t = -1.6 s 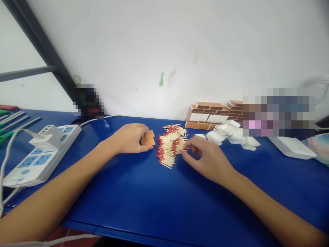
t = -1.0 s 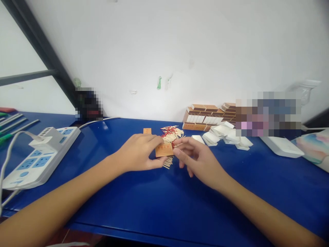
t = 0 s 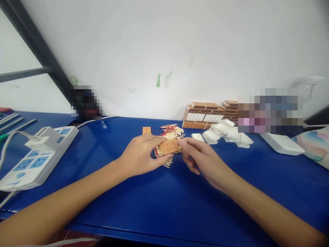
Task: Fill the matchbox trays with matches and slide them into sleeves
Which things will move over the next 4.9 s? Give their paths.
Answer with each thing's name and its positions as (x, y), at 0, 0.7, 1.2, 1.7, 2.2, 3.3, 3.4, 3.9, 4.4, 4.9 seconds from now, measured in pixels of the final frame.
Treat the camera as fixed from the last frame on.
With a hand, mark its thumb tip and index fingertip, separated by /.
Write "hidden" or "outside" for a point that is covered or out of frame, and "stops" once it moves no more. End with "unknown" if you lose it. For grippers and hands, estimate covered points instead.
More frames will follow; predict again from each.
orange matchbox sleeve: (169, 147) (167, 154) (166, 153) (174, 148) (170, 146) (209, 123) (202, 130) (206, 124) (253, 93) (250, 101)
white matchbox tray: (159, 151) (156, 158) (159, 156) (162, 153) (159, 151) (163, 147) stops
bunch of red-tipped matches: (159, 150) (157, 157) (160, 155) (162, 153) (160, 150) (165, 145) (165, 145) (166, 144) stops
left hand: (170, 155)/(169, 144) (175, 162)/(170, 146) (173, 160)/(172, 144) (171, 158)/(172, 143) (168, 153)/(167, 141) (169, 152)/(165, 140) (170, 152)/(165, 139) (171, 153)/(166, 140) stops
right hand: (178, 143)/(180, 154) (173, 147)/(177, 158) (172, 149)/(177, 158) (178, 143)/(179, 153) (179, 143)/(180, 151) (214, 118)/(217, 130) (207, 125)/(213, 134) (208, 124)/(212, 132) (263, 93)/(265, 103) (251, 101)/(263, 103)

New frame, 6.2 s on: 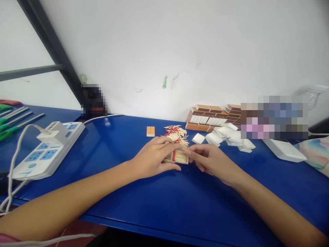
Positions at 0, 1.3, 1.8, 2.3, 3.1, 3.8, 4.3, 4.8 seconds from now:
white matchbox tray: (180, 157) (200, 141) (214, 152) stops
orange matchbox sleeve: (151, 131) (151, 131) (151, 131) (182, 157) (182, 145) (228, 123) (242, 102) (236, 104)
white matchbox tray: hidden hidden hidden hidden (169, 149) (172, 147) (173, 150) (175, 152)
bunch of red-tipped matches: (179, 156) (181, 149) (180, 150) hidden hidden hidden hidden hidden
bunch of red-tipped matches: hidden hidden hidden hidden (169, 148) (171, 146) (173, 150) (175, 151)
left hand: (181, 171)/(184, 147) (188, 162)/(188, 137) (156, 138)/(154, 127) (189, 166)/(183, 146) (180, 153)/(176, 142) (178, 154)/(173, 142) (181, 160)/(176, 143) (181, 163)/(176, 148)
right hand: (185, 153)/(188, 161) (208, 140)/(205, 138) (217, 144)/(219, 148) (182, 158)/(179, 160) (194, 145)/(191, 151) (236, 121)/(238, 132) (250, 98)/(251, 101) (224, 113)/(227, 114)

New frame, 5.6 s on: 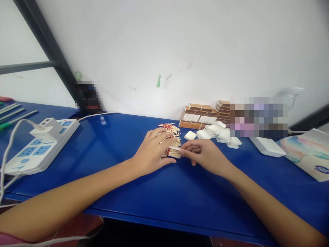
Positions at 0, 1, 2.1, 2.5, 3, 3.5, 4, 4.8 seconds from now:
white matchbox tray: (174, 151) (177, 148) (202, 130) (195, 135) (195, 135) (196, 132) (170, 175) (169, 176)
left hand: (176, 161)/(178, 141) (178, 161)/(180, 140) (177, 165)/(182, 130) (160, 170)/(171, 133) (162, 163)/(170, 135) (163, 165)/(173, 138) (172, 190)/(169, 159) (166, 184)/(166, 168)
right hand: (178, 151)/(181, 154) (184, 151)/(183, 150) (207, 128)/(210, 131) (191, 141)/(191, 142) (192, 140)/(192, 138) (198, 135)/(199, 136) (178, 180)/(183, 184) (251, 131)/(253, 124)

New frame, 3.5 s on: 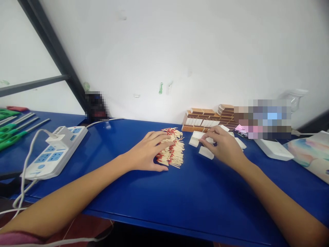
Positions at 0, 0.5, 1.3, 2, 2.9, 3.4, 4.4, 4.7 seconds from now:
white matchbox tray: (199, 137) (174, 179) (173, 180) (172, 178) (172, 180) (171, 177) (172, 173) (172, 168)
left hand: (168, 170)/(176, 143) (176, 195)/(173, 164) (171, 188)/(171, 172) (173, 187)/(166, 174) (173, 189)/(165, 176) (171, 185)/(167, 172) (173, 181)/(167, 169) (174, 177)/(167, 165)
right hand: (201, 139)/(203, 140) (182, 185)/(187, 188) (256, 135)/(258, 127) (240, 125)/(238, 120) (184, 156)/(180, 151) (177, 165)/(176, 160) (181, 159)/(181, 161) (184, 158)/(183, 158)

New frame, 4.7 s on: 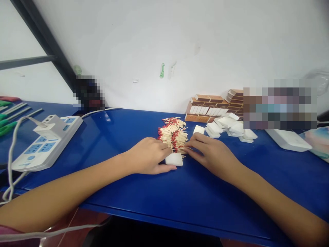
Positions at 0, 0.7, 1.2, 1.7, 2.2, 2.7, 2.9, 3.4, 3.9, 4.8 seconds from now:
white matchbox tray: (174, 160) (175, 161) (175, 161) (175, 162) (175, 164) (174, 165) (174, 164) (175, 171) stops
small bunch of red-tipped matches: (181, 148) (177, 161) (177, 164) (176, 166) (176, 167) (174, 168) (174, 168) (175, 175) stops
left hand: (176, 169)/(168, 156) (178, 169)/(170, 157) (178, 169)/(170, 157) (178, 172)/(171, 157) (178, 174)/(169, 159) (180, 177)/(168, 162) (180, 175)/(169, 161) (177, 183)/(165, 166) (176, 184)/(166, 167) (176, 181)/(167, 166)
right hand: (187, 149)/(186, 149) (185, 159)/(183, 160) (189, 161)/(190, 161) (186, 164)/(186, 167) (186, 165)/(185, 165) (183, 167)/(185, 171) (181, 167)/(182, 171) (191, 152)/(196, 153) (186, 154)/(191, 151) (189, 147)/(192, 151)

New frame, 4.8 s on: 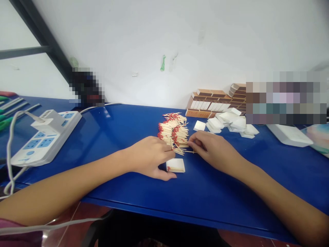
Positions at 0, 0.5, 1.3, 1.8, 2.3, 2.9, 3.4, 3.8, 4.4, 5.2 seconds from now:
white matchbox tray: (176, 165) (176, 163) (175, 161) (176, 161) (176, 163) (177, 161) (179, 155) (178, 153) (178, 155) (178, 161)
small bunch of red-tipped matches: (176, 169) (176, 167) (175, 165) (176, 166) (176, 167) (177, 166) (179, 158) (178, 156) (178, 159) (178, 165)
left hand: (176, 176)/(167, 161) (176, 172)/(166, 159) (178, 171)/(167, 158) (177, 171)/(167, 157) (176, 173)/(164, 160) (177, 171)/(168, 158) (180, 164)/(173, 152) (182, 161)/(170, 150) (181, 165)/(172, 151) (179, 171)/(169, 157)
right hand: (190, 143)/(193, 146) (190, 142)/(193, 145) (181, 162)/(181, 165) (196, 147)/(197, 147) (189, 151)/(194, 154) (191, 152)/(193, 155) (187, 147)/(186, 150) (183, 152)/(182, 152) (186, 153)/(185, 155) (184, 158)/(186, 162)

